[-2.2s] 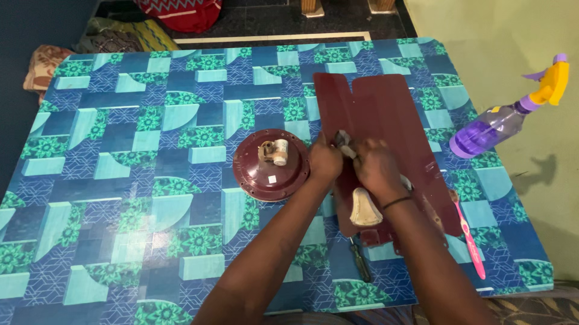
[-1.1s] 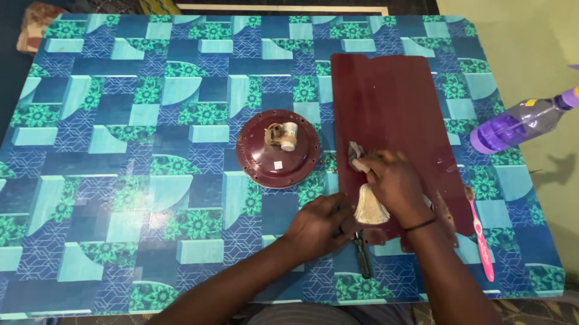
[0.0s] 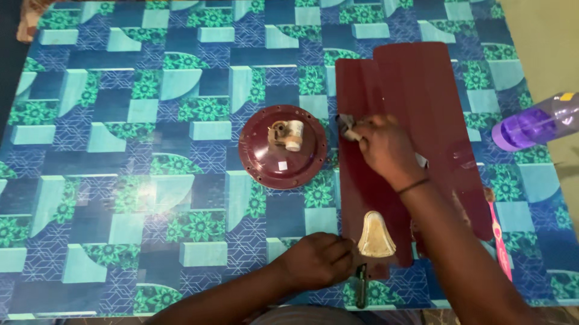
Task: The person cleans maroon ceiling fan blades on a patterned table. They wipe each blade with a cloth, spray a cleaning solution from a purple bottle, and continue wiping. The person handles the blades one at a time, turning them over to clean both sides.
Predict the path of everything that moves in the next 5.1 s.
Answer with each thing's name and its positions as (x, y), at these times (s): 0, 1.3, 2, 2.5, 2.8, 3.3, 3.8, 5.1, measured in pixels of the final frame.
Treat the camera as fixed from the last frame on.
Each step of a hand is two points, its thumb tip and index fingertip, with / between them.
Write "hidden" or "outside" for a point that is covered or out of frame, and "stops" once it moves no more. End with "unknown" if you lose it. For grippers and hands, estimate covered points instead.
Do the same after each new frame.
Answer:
grey cleaning cloth: (348, 127) (335, 92) (351, 134) (350, 131) (352, 128) (353, 127) (352, 127) (352, 121)
dark-handled screwdriver: (362, 283) (362, 283) (362, 283) (356, 277) (353, 273) (349, 268) (333, 163) (328, 147)
left hand: (347, 267)/(350, 259) (348, 274)/(356, 266) (351, 283)/(358, 274) (354, 317)/(369, 311) outside (330, 259)/(350, 251) (326, 198)/(342, 184) (350, 223)/(350, 194)
right hand: (363, 139)/(355, 131) (347, 87)/(343, 84) (363, 145)/(359, 135) (362, 142)/(359, 134) (362, 137)/(359, 131) (364, 138)/(361, 129) (366, 138)/(362, 130) (364, 131)/(363, 121)

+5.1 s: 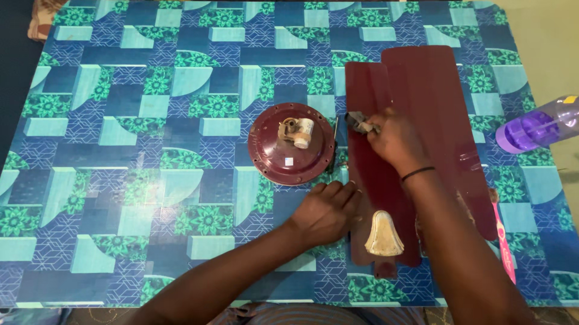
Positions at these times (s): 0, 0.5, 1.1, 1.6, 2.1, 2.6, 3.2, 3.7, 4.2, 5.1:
grey cleaning cloth: (359, 123) (356, 87) (362, 80) (351, 74) (349, 97) (347, 94) (363, 67) (373, 77) (373, 115) (407, 106)
left hand: (355, 222)/(356, 194) (354, 219)/(354, 194) (356, 223)/(352, 199) (356, 224)/(352, 200) (356, 224)/(351, 199) (357, 225)/(353, 200) (359, 219)/(351, 200) (359, 226)/(360, 205) (354, 220)/(358, 206) (355, 224)/(362, 191)
right hand: (371, 133)/(370, 123) (368, 95)/(365, 84) (373, 84)/(366, 81) (357, 72)/(355, 68) (353, 96)/(344, 95) (348, 97)/(344, 94) (365, 68)/(363, 63) (376, 79)/(374, 75) (374, 120)/(369, 115) (413, 103)/(403, 104)

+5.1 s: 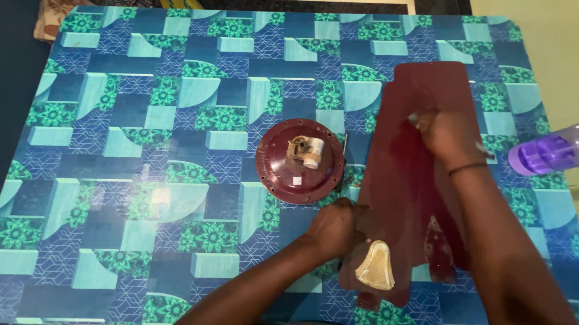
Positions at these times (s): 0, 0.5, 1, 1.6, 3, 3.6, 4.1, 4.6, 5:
grey cleaning cloth: (417, 120) (403, 210) (399, 237) (379, 177) (371, 212) (381, 242) (407, 253) (427, 244) (418, 287)
left hand: (363, 240)/(369, 207) (361, 237)/(369, 207) (365, 242)/(365, 206) (363, 245)/(362, 201) (355, 230)/(347, 170) (352, 217)/(345, 170) (356, 223)/(361, 193) (359, 224)/(367, 187) (359, 221)/(365, 199)
right hand: (423, 118)/(413, 118) (412, 220)/(408, 213) (401, 247)/(398, 237) (385, 181)/(384, 168) (379, 224)/(368, 219) (363, 302)/(354, 289) (377, 305)/(373, 291) (414, 268)/(409, 255) (417, 317)/(407, 300)

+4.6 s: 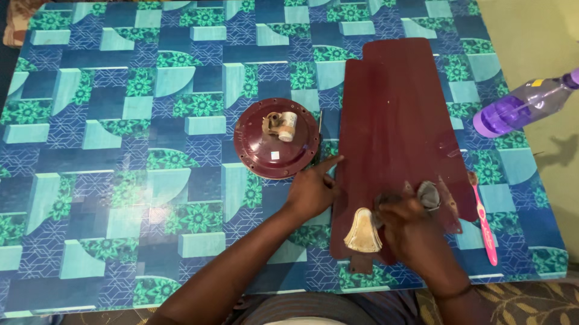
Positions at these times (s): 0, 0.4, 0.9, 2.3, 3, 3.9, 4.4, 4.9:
maroon fan blade with cream ornament: (367, 159) (370, 158) (370, 155) (386, 149) (389, 150) (388, 157) (386, 166) (391, 166)
grey cleaning cloth: (398, 202) (393, 243) (402, 239) (433, 244) (555, 236) (375, 182) (363, 124) (379, 163)
left hand: (334, 191)/(339, 156) (335, 189)/(339, 168) (353, 183)/(351, 179) (367, 173)/(375, 163) (368, 180)/(372, 170) (360, 182)/(369, 172) (358, 179)/(367, 164) (361, 171)/(363, 145)
right hand: (388, 226)/(383, 215) (394, 270)/(384, 256) (402, 251)/(399, 231) (432, 218)/(428, 211) (574, 226)/(574, 182) (382, 204)/(384, 188) (378, 134)/(371, 117) (394, 180)/(389, 162)

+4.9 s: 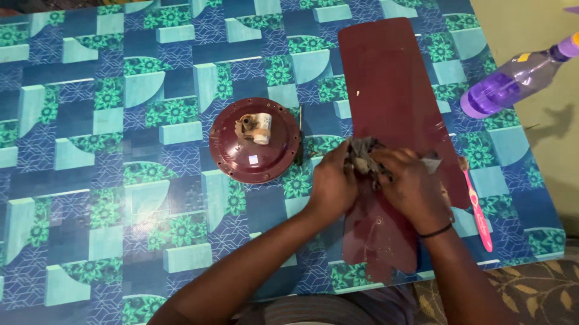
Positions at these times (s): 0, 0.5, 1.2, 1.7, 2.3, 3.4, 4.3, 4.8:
maroon fan blade with cream ornament: (376, 158) (376, 163) (376, 170) stops
grey cleaning cloth: (364, 156) (376, 152) (352, 125) (342, 94) (346, 96) (352, 77) (384, 150) (392, 219)
left hand: (347, 165)/(347, 138) (347, 157)/(344, 128) (340, 178)/(336, 137) (341, 173)/(352, 162) (342, 177)/(353, 162) (342, 178)/(350, 161) stops
right hand: (380, 173)/(374, 154) (385, 157)/(387, 144) (365, 128)/(358, 118) (358, 96)/(353, 88) (361, 100)/(355, 93) (366, 93)/(365, 79) (400, 164)/(395, 154) (409, 241)/(400, 223)

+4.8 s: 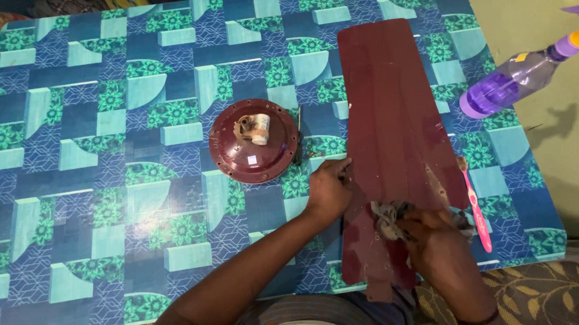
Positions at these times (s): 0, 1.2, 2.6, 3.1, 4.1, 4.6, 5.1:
maroon fan blade with cream ornament: (375, 170) (375, 163) (372, 130) (371, 131) stops
grey cleaning cloth: (393, 219) (343, 266) (375, 202) (378, 168) (381, 172) (392, 215) (386, 184)
left hand: (346, 179)/(349, 159) (344, 179)/(348, 156) (345, 130)/(346, 111) stops
right hand: (410, 242)/(401, 224) (360, 292)/(344, 276) (391, 226)/(386, 209) (390, 180)/(390, 165) (392, 186)/(394, 172) (402, 241)/(402, 223) (401, 196)/(401, 183)

